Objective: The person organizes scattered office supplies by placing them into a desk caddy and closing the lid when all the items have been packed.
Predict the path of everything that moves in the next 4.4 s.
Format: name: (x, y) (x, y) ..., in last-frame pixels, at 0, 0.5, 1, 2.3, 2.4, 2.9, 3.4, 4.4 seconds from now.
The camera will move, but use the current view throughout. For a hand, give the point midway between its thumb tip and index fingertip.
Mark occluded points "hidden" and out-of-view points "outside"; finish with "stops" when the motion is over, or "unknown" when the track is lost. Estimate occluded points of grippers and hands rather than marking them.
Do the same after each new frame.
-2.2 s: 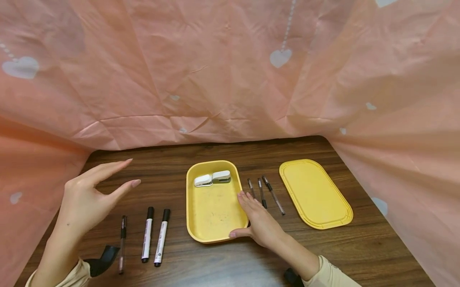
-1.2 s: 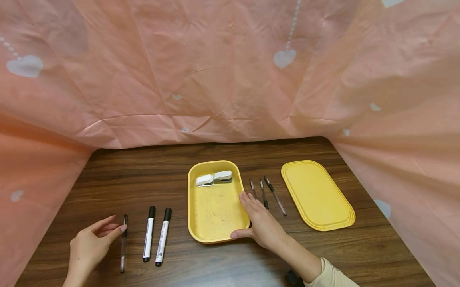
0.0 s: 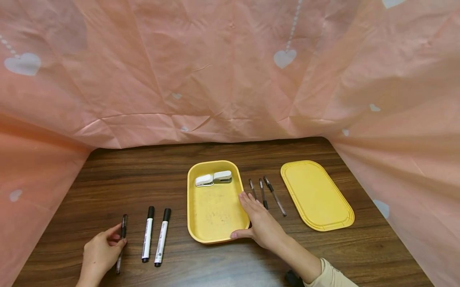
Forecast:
clear pen with black grip: (121, 243) (122, 242) (126, 229) (209, 198) (212, 200) (229, 206) (233, 207) (236, 211)
left hand: (127, 232) (126, 232) (130, 219) (212, 189) (216, 191) (231, 196) (236, 199) (239, 205)

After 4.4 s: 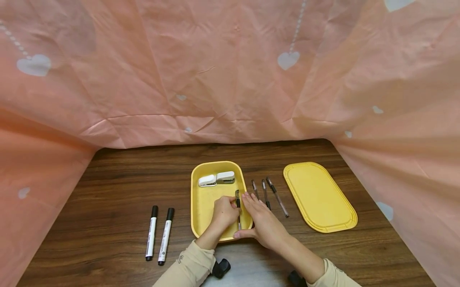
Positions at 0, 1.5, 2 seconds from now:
left hand: (242, 205) (240, 203) (233, 190)

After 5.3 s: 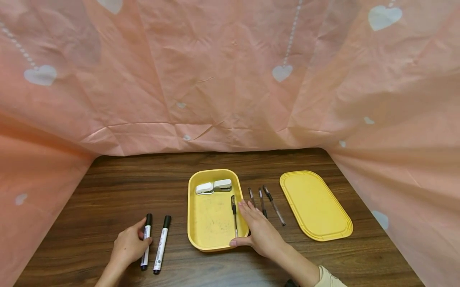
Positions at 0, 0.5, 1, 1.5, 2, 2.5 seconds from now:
white marker with black cap: (147, 242) (144, 233) (163, 217) (194, 205) (216, 209) (222, 214)
left hand: (152, 228) (150, 220) (169, 203) (200, 192) (220, 196) (227, 202)

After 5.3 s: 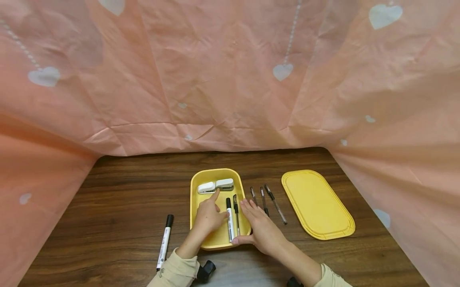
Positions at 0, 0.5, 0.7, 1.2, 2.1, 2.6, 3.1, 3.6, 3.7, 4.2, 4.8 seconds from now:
left hand: (227, 201) (219, 197) (216, 195) (208, 187) (171, 180) (160, 191) (160, 203) (167, 214) (167, 215) (167, 220) (170, 224)

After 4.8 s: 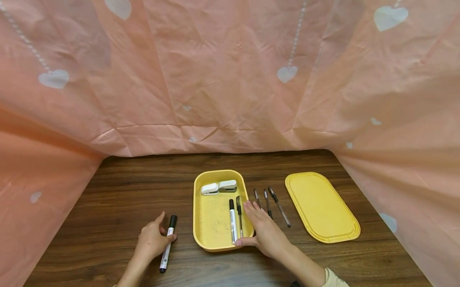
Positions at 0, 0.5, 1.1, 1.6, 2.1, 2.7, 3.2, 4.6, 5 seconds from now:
white marker with black cap: (168, 244) (168, 243) (171, 226) (181, 211) (199, 206) (218, 216) (222, 219) stops
left hand: (174, 224) (172, 224) (174, 207) (184, 191) (202, 186) (222, 198) (225, 201) (228, 207) (228, 209)

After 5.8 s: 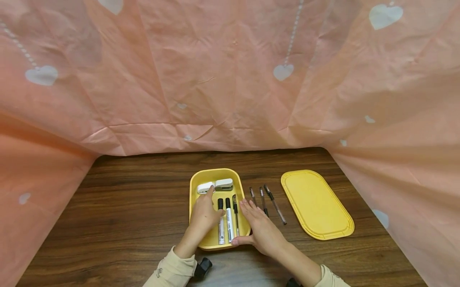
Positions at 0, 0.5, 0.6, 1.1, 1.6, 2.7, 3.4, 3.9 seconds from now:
left hand: (222, 198) (220, 187) (220, 185) (203, 176) (192, 208) (202, 227) stops
right hand: (240, 222) (240, 222) (240, 222) (240, 222) (240, 221) (240, 221) (240, 220) (260, 182)

